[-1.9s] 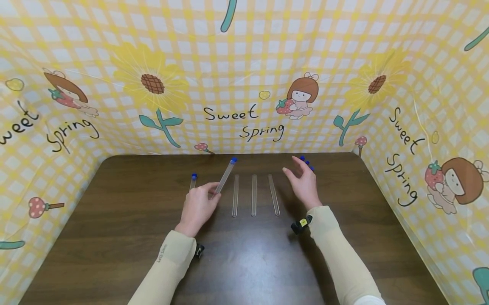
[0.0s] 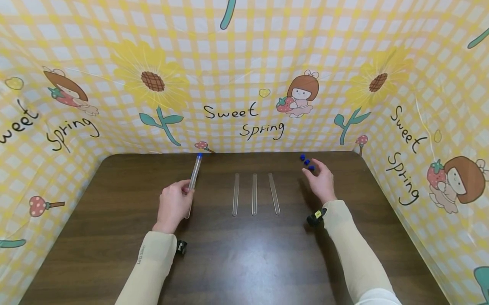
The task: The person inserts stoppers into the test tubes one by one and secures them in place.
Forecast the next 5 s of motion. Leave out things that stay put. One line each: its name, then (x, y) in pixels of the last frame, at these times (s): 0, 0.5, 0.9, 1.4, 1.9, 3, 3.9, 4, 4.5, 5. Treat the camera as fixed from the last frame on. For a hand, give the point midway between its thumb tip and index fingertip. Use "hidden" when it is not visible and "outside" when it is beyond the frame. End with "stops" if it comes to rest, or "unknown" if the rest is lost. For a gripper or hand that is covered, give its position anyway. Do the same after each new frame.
clear test tube with blue stopper: (193, 178) (186, 182) (180, 185) (177, 194) (176, 195) (171, 182) stops
left hand: (185, 184) (178, 188) (173, 191) (171, 197) (169, 199) (170, 190) (181, 181) (182, 181) (188, 180) (196, 180)

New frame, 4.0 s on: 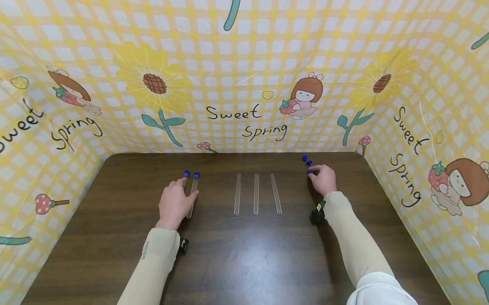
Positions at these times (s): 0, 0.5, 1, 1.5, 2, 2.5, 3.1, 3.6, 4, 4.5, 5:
blue stopper: (312, 172) (312, 169) (311, 165) (310, 163) (309, 161) (306, 160) (302, 160) stops
left hand: (184, 184) (191, 183) (198, 183) (206, 184) (217, 187) (226, 190) stops
right hand: (300, 171) (300, 169) (300, 166) (300, 163) (299, 161) (295, 160) (292, 160) stops

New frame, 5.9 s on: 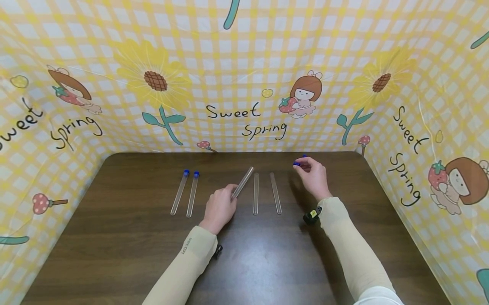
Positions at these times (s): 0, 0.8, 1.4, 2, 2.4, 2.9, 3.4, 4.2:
clear test tube: (241, 186) (242, 186) (243, 185) (245, 187) (245, 186) (247, 186) stops
blue stopper: (296, 164) (294, 162) (292, 162) (288, 162) (286, 161) (283, 162) (280, 163) (275, 165)
right hand: (286, 164) (284, 162) (281, 162) (278, 162) (275, 161) (272, 162) (270, 162) (266, 163)

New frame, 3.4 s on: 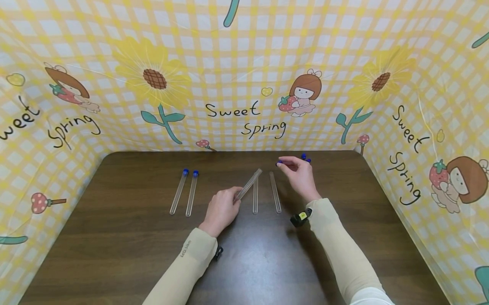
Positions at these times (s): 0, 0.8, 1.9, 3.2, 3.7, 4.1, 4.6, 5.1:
blue stopper: (280, 162) (274, 164) (270, 166) stops
right hand: (269, 161) (266, 163) (262, 165) (259, 167) (256, 168) stops

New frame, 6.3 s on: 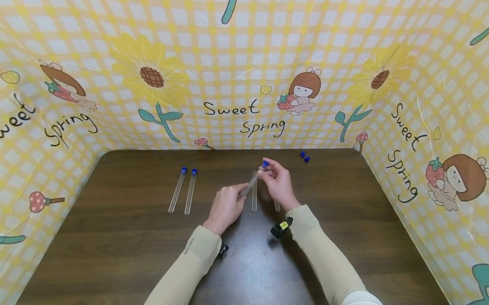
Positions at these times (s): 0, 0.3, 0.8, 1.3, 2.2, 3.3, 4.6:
clear test tube: (253, 181) (253, 181) (253, 180) (252, 177) (240, 176) (217, 173) (185, 174)
blue stopper: (266, 164) (266, 162) (267, 163) (264, 160) (251, 157) (227, 152) (192, 151)
left hand: (239, 189) (239, 188) (238, 188) (237, 186) (227, 185) (207, 182) (177, 183)
right hand: (252, 165) (253, 163) (254, 164) (256, 162) (269, 160) (285, 158) (294, 157)

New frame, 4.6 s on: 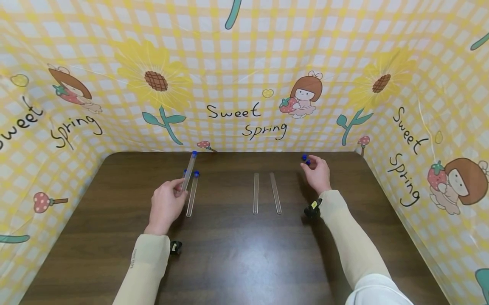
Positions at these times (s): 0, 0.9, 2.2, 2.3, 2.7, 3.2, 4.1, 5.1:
clear test tube: (187, 176) (168, 181) (166, 190) stops
blue stopper: (194, 153) (174, 161) (174, 170) stops
left hand: (179, 184) (159, 190) (158, 192) (158, 191) (159, 184) (169, 179) (188, 178) (210, 181)

